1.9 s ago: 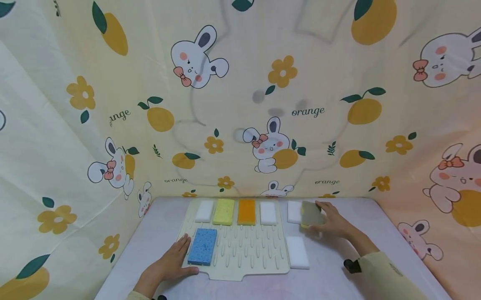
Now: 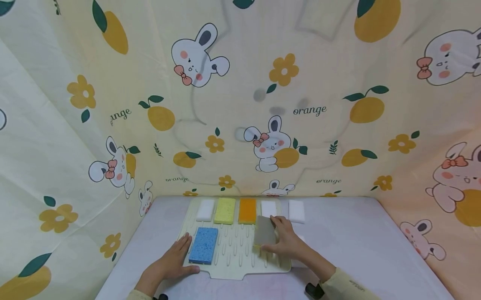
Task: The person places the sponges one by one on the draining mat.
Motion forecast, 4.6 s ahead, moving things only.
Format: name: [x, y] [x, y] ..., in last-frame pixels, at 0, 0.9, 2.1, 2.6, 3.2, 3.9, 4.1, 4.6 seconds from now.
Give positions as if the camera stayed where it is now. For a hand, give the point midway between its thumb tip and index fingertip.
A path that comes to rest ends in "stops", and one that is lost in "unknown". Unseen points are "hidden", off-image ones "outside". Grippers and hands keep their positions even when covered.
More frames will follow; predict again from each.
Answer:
gray and yellow sponge: [265, 232] [241, 240] [228, 244] stops
right hand: [270, 231] [247, 240] [232, 242] [236, 240] [253, 236] [278, 233] [284, 235] [296, 244]

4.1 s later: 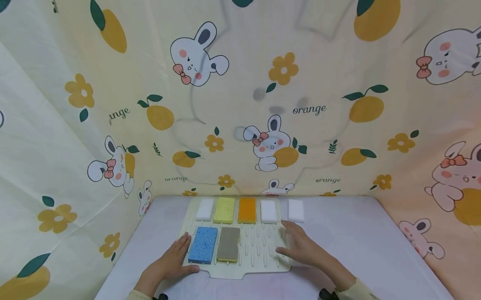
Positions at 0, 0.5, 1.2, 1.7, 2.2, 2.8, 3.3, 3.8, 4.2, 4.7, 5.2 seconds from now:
white sponge: [298, 249] [298, 249] [298, 249] [298, 244] [289, 241] [272, 241] [262, 242] [255, 244] stops
right hand: [283, 234] [296, 243] [303, 250] [303, 245] [294, 241] [277, 240] [266, 241] [259, 244] stops

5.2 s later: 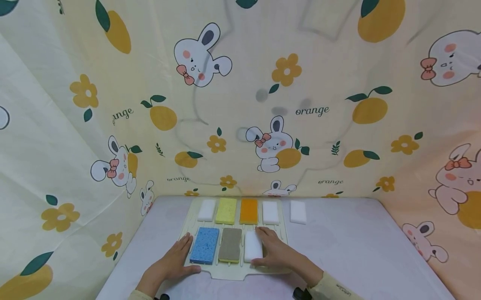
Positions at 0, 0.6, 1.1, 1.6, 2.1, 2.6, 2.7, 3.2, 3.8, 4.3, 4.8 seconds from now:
right hand: [257, 245] [265, 242] [276, 235] [287, 227] [295, 222] [300, 216] [301, 215] [303, 212] [302, 211] [302, 212] [301, 215]

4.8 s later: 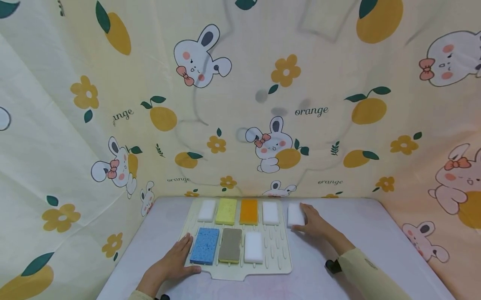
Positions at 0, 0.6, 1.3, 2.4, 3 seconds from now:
white sponge: [296, 214] [295, 218] [294, 225] [279, 244] [275, 247]
right hand: [301, 215] [300, 218] [298, 226] [284, 243] [280, 247]

